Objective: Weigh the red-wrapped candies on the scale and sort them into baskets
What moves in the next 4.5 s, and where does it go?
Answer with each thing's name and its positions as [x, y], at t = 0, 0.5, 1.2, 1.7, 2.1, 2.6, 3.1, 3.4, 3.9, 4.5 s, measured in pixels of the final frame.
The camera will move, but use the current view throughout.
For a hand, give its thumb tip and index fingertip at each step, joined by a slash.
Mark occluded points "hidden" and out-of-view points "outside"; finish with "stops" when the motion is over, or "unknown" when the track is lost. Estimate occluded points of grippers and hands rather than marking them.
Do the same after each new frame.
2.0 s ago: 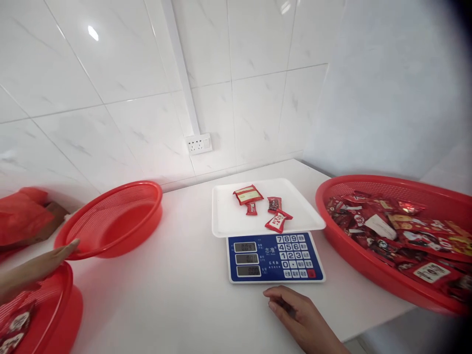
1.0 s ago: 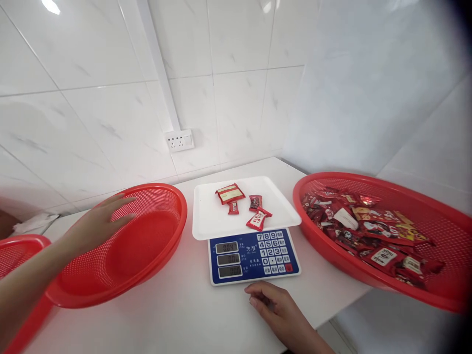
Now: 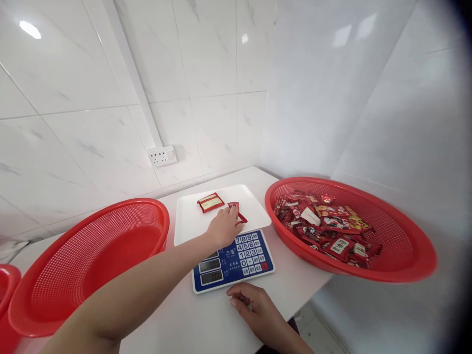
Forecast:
red and pale yellow snack packet: [210, 203] [210, 203] [222, 199] [158, 211] hidden hidden hidden hidden hidden hidden
bunch of small red candies: [235, 212] [236, 207] [216, 201] [123, 217] [84, 239] stops
small orange-red candy: hidden hidden hidden hidden hidden hidden hidden hidden [234, 209] [195, 209]
small dark red candy: hidden hidden hidden hidden hidden hidden hidden hidden [246, 213] [226, 203]
left hand: [243, 223]/[239, 219] [242, 209]/[238, 202] [222, 209]/[222, 191] [130, 223]/[126, 199] [137, 254]/[138, 230] unknown
right hand: [233, 298]/[226, 297] [233, 296]/[226, 296] [238, 237]/[244, 216] [161, 207]/[162, 195] [141, 244]/[143, 215] [296, 206]/[288, 190] [314, 244]/[301, 225] [317, 230]/[311, 228] [233, 203]/[230, 198] [265, 194]/[263, 179]

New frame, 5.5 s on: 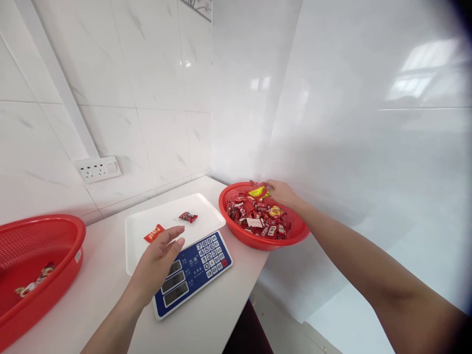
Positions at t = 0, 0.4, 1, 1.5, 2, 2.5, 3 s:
long red and gold snack packet: [257, 191] [188, 229] [156, 236] [173, 239] [176, 239] [169, 245] [173, 230]
red snack packet with yellow and white print: hidden [194, 244] [186, 226] [186, 226] [186, 226] [188, 226] [189, 220]
left hand: [182, 237]/[184, 229] [168, 230]/[178, 220] [140, 244]/[144, 238] [152, 246]/[164, 242] [162, 257]/[157, 235] [162, 252]/[161, 236] [167, 234]/[169, 224]
right hand: [266, 188]/[260, 189] [210, 225]/[196, 231] [202, 220]/[191, 218] [169, 231]/[174, 242] [178, 235]/[180, 242] [191, 224]/[184, 219] [188, 215]/[182, 212]

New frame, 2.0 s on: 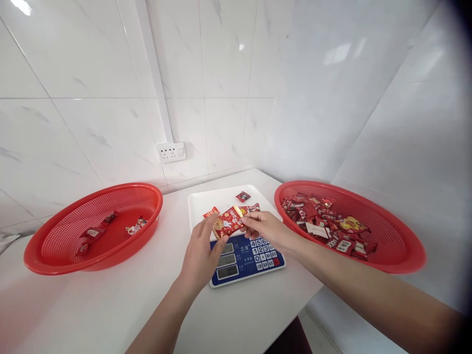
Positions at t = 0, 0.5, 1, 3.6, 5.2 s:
long red and gold snack packet: [228, 222] [222, 223] [225, 210] [217, 219] [217, 219]
red snack packet with yellow and white print: [251, 209] [246, 213] [243, 206] stops
left hand: [225, 235]/[219, 214] [222, 230]/[220, 216] [223, 215]/[225, 207] unknown
right hand: [238, 219]/[239, 226] [250, 212]/[242, 205] [243, 202]/[237, 198] [337, 227]/[328, 223] [273, 197]/[265, 197]

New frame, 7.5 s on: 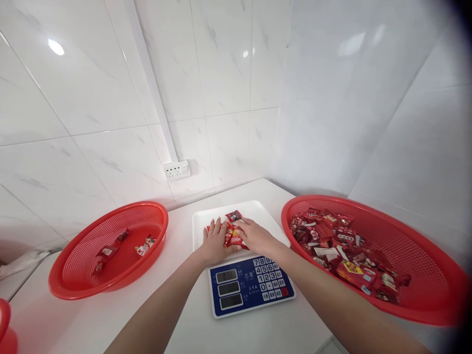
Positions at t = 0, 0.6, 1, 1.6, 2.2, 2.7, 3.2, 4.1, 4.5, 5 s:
long red and gold snack packet: [228, 236] [228, 237] [229, 238] [229, 238] [224, 242] [226, 241] [224, 240] [227, 245] stops
red snack packet with yellow and white print: [236, 235] [237, 236] [236, 237] [239, 237] [247, 237] [243, 238] [240, 240] [236, 236] [243, 234] [239, 240]
left hand: [241, 244]/[225, 221] [242, 244]/[227, 221] [245, 249]/[230, 220] [244, 248]/[230, 220] [224, 252]/[225, 227] [232, 251]/[226, 226] [231, 252]/[226, 223] [218, 231]/[219, 224] [221, 234]/[219, 224] [230, 237]/[228, 225]
right hand: [238, 228]/[234, 221] [233, 226]/[233, 218] [233, 233]/[231, 222] [236, 227]/[238, 217] [248, 237]/[246, 228] [241, 228]/[239, 219] [234, 231]/[232, 220] [229, 238]/[228, 231] [237, 238]/[236, 221] [234, 232]/[232, 219]

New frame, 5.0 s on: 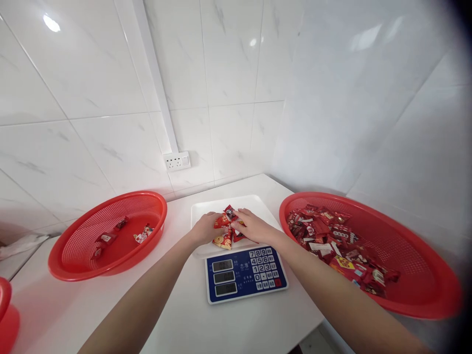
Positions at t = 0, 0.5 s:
left hand: [228, 229]/[226, 217] [217, 245]/[218, 229]
right hand: [232, 224]/[231, 212] [278, 230]/[269, 229]

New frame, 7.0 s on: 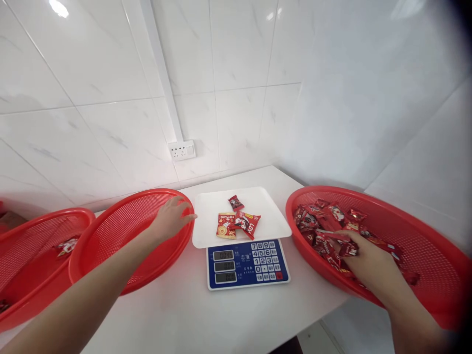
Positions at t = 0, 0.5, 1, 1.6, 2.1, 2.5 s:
small orange-red candy: [176, 214] [175, 244] hidden hidden hidden hidden
small dark red candy: [236, 203] [236, 203] [236, 203] [240, 203] [193, 215] [134, 229]
long red and gold snack packet: [226, 226] [211, 224] [195, 222] [182, 233] [172, 243] [172, 243]
red snack packet with yellow and white print: [248, 224] [250, 223] [211, 205] [173, 225] stops
handful of red candies: [340, 246] [339, 247] [338, 248] [334, 248] [281, 207] [242, 201]
left hand: [196, 214]/[191, 209] [250, 228]/[247, 210] [203, 210]/[213, 198] [243, 213]/[245, 203] [179, 226]/[183, 211] [193, 264]/[197, 247]
right hand: [338, 246]/[332, 236] [348, 256]/[328, 237] [350, 258]/[328, 234] [348, 257]/[324, 236] [271, 201]/[272, 199] [231, 197]/[236, 195]

